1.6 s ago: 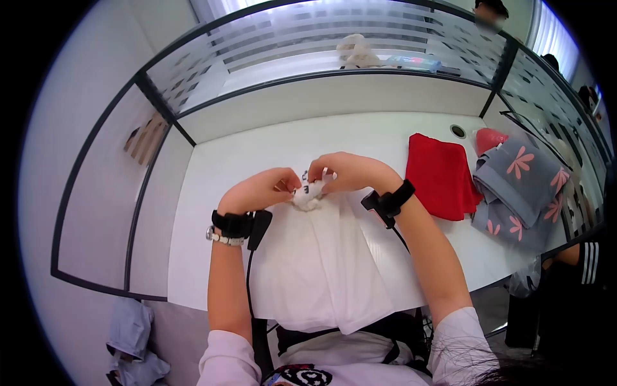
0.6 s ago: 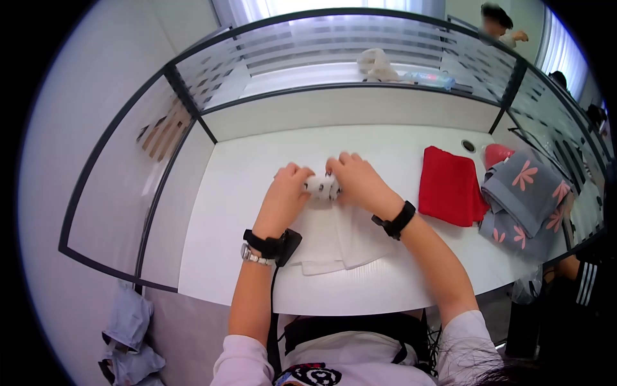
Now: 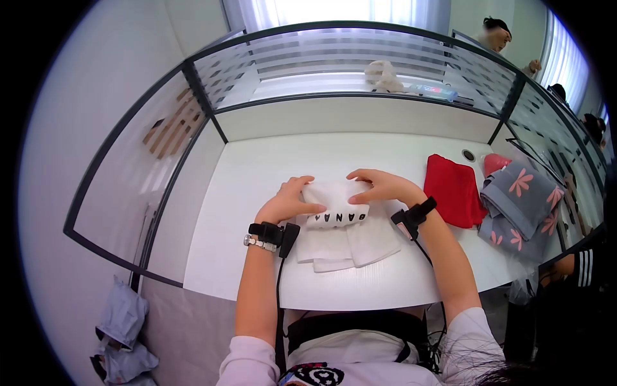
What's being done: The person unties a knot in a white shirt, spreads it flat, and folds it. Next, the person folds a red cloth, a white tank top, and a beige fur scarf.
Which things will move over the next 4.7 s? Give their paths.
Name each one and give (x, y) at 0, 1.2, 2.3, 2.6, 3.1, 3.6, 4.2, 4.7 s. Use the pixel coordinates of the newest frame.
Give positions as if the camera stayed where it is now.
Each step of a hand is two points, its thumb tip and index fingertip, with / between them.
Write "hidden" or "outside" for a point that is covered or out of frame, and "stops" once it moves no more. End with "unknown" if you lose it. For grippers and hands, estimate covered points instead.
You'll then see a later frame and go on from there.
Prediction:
white tank top with black lettering: (342, 224) (343, 225) (370, 197) (368, 209) (371, 197) (370, 192) (364, 200) (365, 214)
left hand: (324, 208)/(312, 180) (325, 227)/(320, 202) (365, 198)/(358, 180) (374, 216)/(363, 170) (360, 205)/(369, 175) (369, 199)/(362, 175) (348, 179)/(356, 181) (369, 201)/(368, 190)
right hand: (350, 200)/(350, 177) (372, 242)/(369, 197) (380, 202)/(374, 176) (367, 221)/(356, 202) (390, 188)/(365, 183) (378, 195)/(366, 185) (374, 200)/(364, 186) (370, 206)/(360, 195)

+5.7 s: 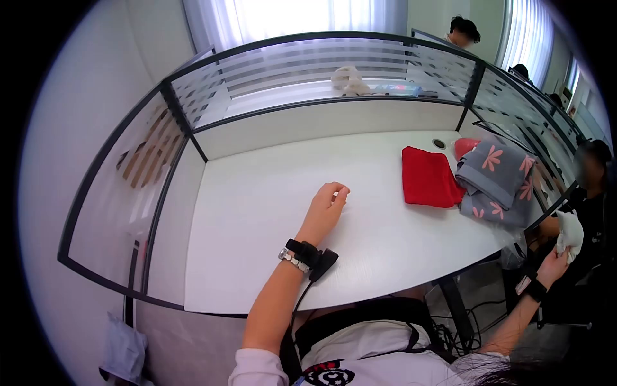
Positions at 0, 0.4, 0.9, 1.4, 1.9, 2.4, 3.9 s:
white tank top with black lettering: (570, 234) hidden hidden hidden hidden hidden (546, 148)
red cloth: (429, 179) (429, 179) (429, 179) (350, 189) (344, 197) (347, 190) (357, 189)
left hand: (346, 188)/(347, 189) (345, 193)/(344, 196) (351, 203)/(348, 206) (320, 189)/(309, 183) (306, 189)/(306, 190) (318, 185)/(319, 176) (346, 189)/(350, 182)
right hand: (566, 242)/(568, 236) (561, 200)/(554, 193) (483, 176)/(482, 165) (343, 197)/(334, 197) (369, 174)/(366, 178) (369, 182)/(363, 175) (357, 196)/(350, 189)

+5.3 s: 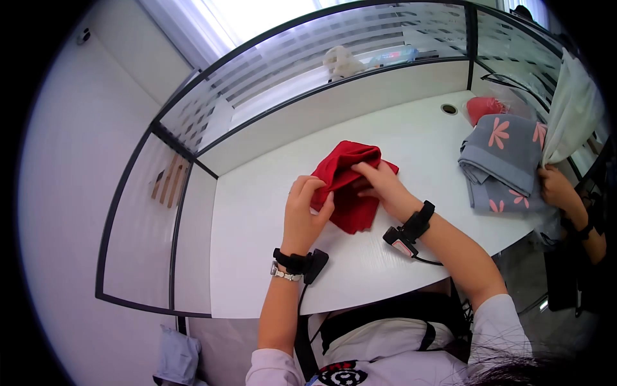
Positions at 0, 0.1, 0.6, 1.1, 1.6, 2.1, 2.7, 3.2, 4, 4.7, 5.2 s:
red cloth: (350, 185) (349, 186) (347, 188) (348, 190) (346, 191) (349, 191) (347, 190) (313, 218) (334, 213) (334, 241) (337, 253)
left hand: (328, 191)/(322, 182) (320, 188)/(316, 180) (313, 186)/(311, 175) (314, 191)/(312, 181) (313, 189)/(310, 181) (312, 189)/(310, 179) (307, 188)/(304, 179) (241, 200)/(235, 185) (285, 191)/(280, 188) (297, 282)/(307, 272) (305, 295)/(313, 286)
right hand: (356, 158)/(353, 161) (373, 144)/(366, 142) (370, 167)/(363, 158) (382, 162)/(378, 156) (366, 172)/(362, 163) (378, 165)/(377, 159) (370, 161)/(359, 153) (370, 179)/(359, 165) (349, 161)/(352, 167) (386, 249)/(378, 247) (331, 245)/(343, 231)

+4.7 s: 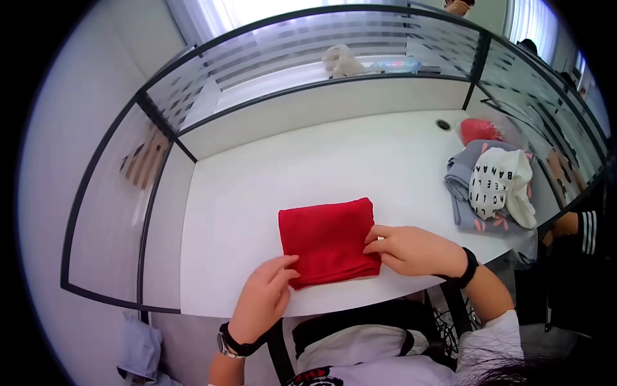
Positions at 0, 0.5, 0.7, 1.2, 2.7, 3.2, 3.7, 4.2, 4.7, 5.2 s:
white tank top with black lettering: (501, 184) (501, 184) (501, 184) (501, 184) (351, 117) (325, 163) (336, 176) (332, 176) (338, 184) (342, 195)
red cloth: (328, 241) (327, 254) (365, 253) hidden hidden hidden hidden hidden hidden hidden
left hand: (283, 283)/(296, 273) (291, 297)/(301, 287) (261, 308)/(272, 303) (276, 302)/(287, 297) (331, 147)/(320, 115) (286, 99)/(298, 104) (318, 130)/(308, 120) (298, 121)/(296, 109) (308, 129)/(299, 119) (306, 141)/(304, 132)
right hand: (382, 253)/(372, 251) (322, 245)/(332, 231) (376, 240)/(373, 225) unknown

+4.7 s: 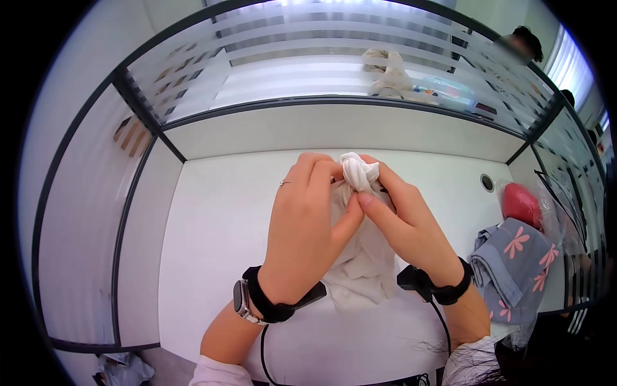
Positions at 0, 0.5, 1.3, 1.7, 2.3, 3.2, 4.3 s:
white tank top with black lettering: (361, 241) (363, 255) (347, 238) (356, 247) (348, 238) (345, 217) (343, 232)
left hand: (354, 195)/(343, 176) (346, 211)/(346, 199) (269, 167)/(286, 149) (330, 220)/(334, 198) (336, 200)/(325, 191) (266, 156)/(261, 153) (288, 154)/(295, 160)
right hand: (363, 193)/(350, 162) (353, 206)/(342, 191) (364, 202)/(343, 179) (372, 201)/(354, 178) (361, 202)/(363, 183) (409, 167)/(419, 169) (381, 237)/(378, 214)

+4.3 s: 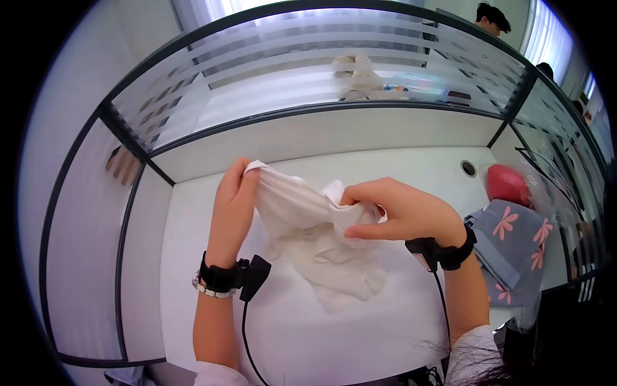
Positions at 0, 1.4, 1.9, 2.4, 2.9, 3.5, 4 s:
white tank top with black lettering: (323, 234) (324, 215) (320, 210) (317, 214) (308, 210) (331, 238) (339, 243)
left hand: (255, 167)/(264, 172) (228, 165)/(228, 164) (207, 157)/(222, 144) (184, 157)/(196, 142) (160, 158)/(169, 142) (271, 189)/(273, 186) (309, 204)/(310, 184)
right hand: (347, 233)/(345, 211) (414, 129)/(403, 108) (425, 143)/(403, 105) (407, 151)/(403, 126) (442, 114)/(436, 102) (415, 139)/(408, 137) (403, 233)/(396, 215)

